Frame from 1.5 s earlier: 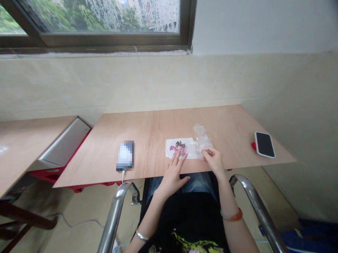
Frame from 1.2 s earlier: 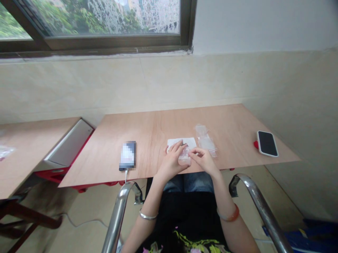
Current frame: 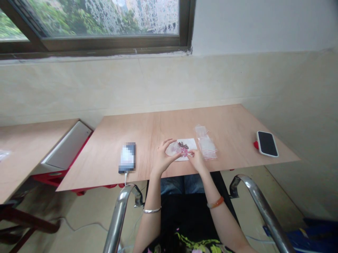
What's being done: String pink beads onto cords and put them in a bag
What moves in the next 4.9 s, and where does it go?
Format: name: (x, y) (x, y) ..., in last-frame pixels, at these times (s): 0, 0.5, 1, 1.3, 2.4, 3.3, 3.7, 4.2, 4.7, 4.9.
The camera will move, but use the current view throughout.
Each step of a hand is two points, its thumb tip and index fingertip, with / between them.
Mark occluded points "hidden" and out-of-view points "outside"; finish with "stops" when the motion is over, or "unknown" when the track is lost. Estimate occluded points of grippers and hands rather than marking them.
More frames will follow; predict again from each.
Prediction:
right hand: (188, 155)/(188, 153) (188, 154)/(187, 153) (192, 143)/(190, 139) (189, 151)/(190, 150) (192, 142)/(191, 140) (193, 143)/(192, 144) (190, 143)/(189, 141) (184, 155)/(185, 154) (192, 142)/(192, 142) (186, 144)/(186, 141)

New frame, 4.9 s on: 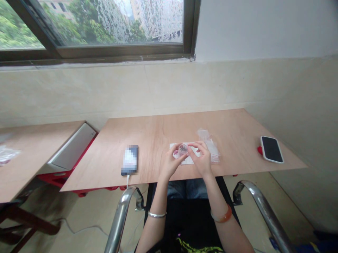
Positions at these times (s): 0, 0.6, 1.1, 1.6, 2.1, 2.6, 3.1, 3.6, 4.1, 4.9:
left hand: (188, 153)/(184, 145) (187, 153)/(183, 145) (186, 154)/(182, 145) (184, 154)/(180, 145) stops
right hand: (190, 147)/(189, 145) (185, 160)/(186, 159) (196, 146)/(196, 147) (194, 145)/(191, 144) (181, 160)/(180, 160) (192, 145)/(191, 145) (194, 145)/(192, 142) (191, 151)/(189, 148) (190, 151)/(192, 152) (191, 140)/(191, 141)

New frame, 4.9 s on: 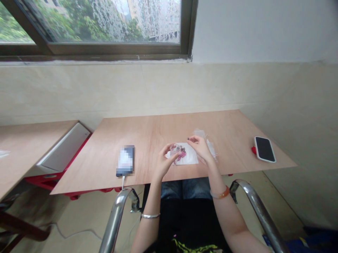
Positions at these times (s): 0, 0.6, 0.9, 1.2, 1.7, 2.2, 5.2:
small clear zip bag: (175, 150) (175, 151) (179, 153) (180, 153) (182, 153) (183, 155) (158, 128)
left hand: (180, 153)/(176, 145) (180, 153)/(176, 146) (174, 149)/(174, 149) (174, 148)/(175, 151) (175, 147)/(178, 151) (180, 149)/(182, 152) (161, 136)/(162, 132)
right hand: (187, 141)/(187, 141) (177, 153)/(178, 154) (183, 146)/(185, 148) (186, 144)/(187, 143) (187, 144)/(187, 147) (185, 148)/(184, 149) (158, 133)/(159, 130)

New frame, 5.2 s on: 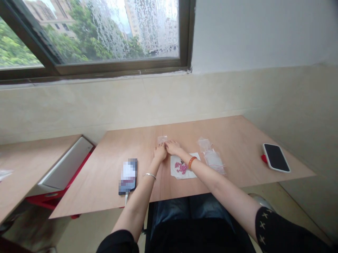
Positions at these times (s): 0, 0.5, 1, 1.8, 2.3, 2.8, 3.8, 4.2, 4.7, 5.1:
small clear zip bag: hidden (212, 157) (216, 158) (214, 160) (206, 171) (197, 172) (187, 173) (171, 170) stops
left hand: (165, 148)/(166, 143) (208, 166)/(207, 153) (213, 165)/(215, 160) (212, 164)/(215, 163) (211, 180)/(209, 159) (206, 181)/(198, 163) (195, 179)/(190, 166) (182, 172)/(174, 161) (177, 172)/(170, 162) (179, 173)/(173, 165)
right hand: (162, 146)/(163, 142) (212, 160)/(209, 155) (221, 163)/(222, 154) (218, 163)/(219, 157) (207, 167)/(211, 163) (201, 168)/(198, 166) (188, 169)/(189, 172) (185, 170)/(184, 169) (179, 170)/(179, 168) (183, 163)/(183, 164)

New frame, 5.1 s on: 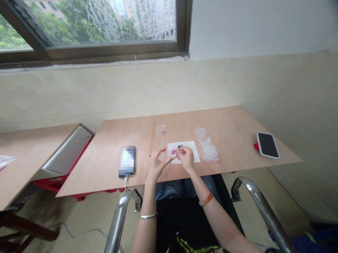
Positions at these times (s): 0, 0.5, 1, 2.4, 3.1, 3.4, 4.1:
small clear zip bag: (164, 155) (167, 155) (169, 153) (171, 154) (171, 154) (174, 155) (171, 153)
right hand: (178, 150)/(178, 150) (180, 144)/(178, 143) (176, 158)/(175, 158) (178, 160)/(178, 158) (179, 157)/(178, 156) (181, 149)/(179, 149) (176, 157)/(175, 155)

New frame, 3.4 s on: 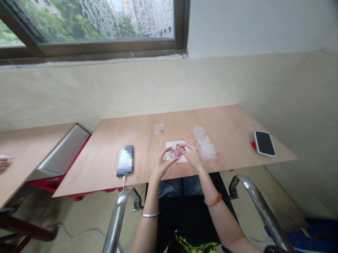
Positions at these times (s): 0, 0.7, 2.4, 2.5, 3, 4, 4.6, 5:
right hand: (179, 148)/(178, 148) (175, 156)/(174, 154) (179, 156)/(183, 158) (178, 157)/(183, 159) (181, 158)/(181, 158) (189, 152)/(188, 151) (186, 152)/(186, 152) (186, 144)/(186, 143)

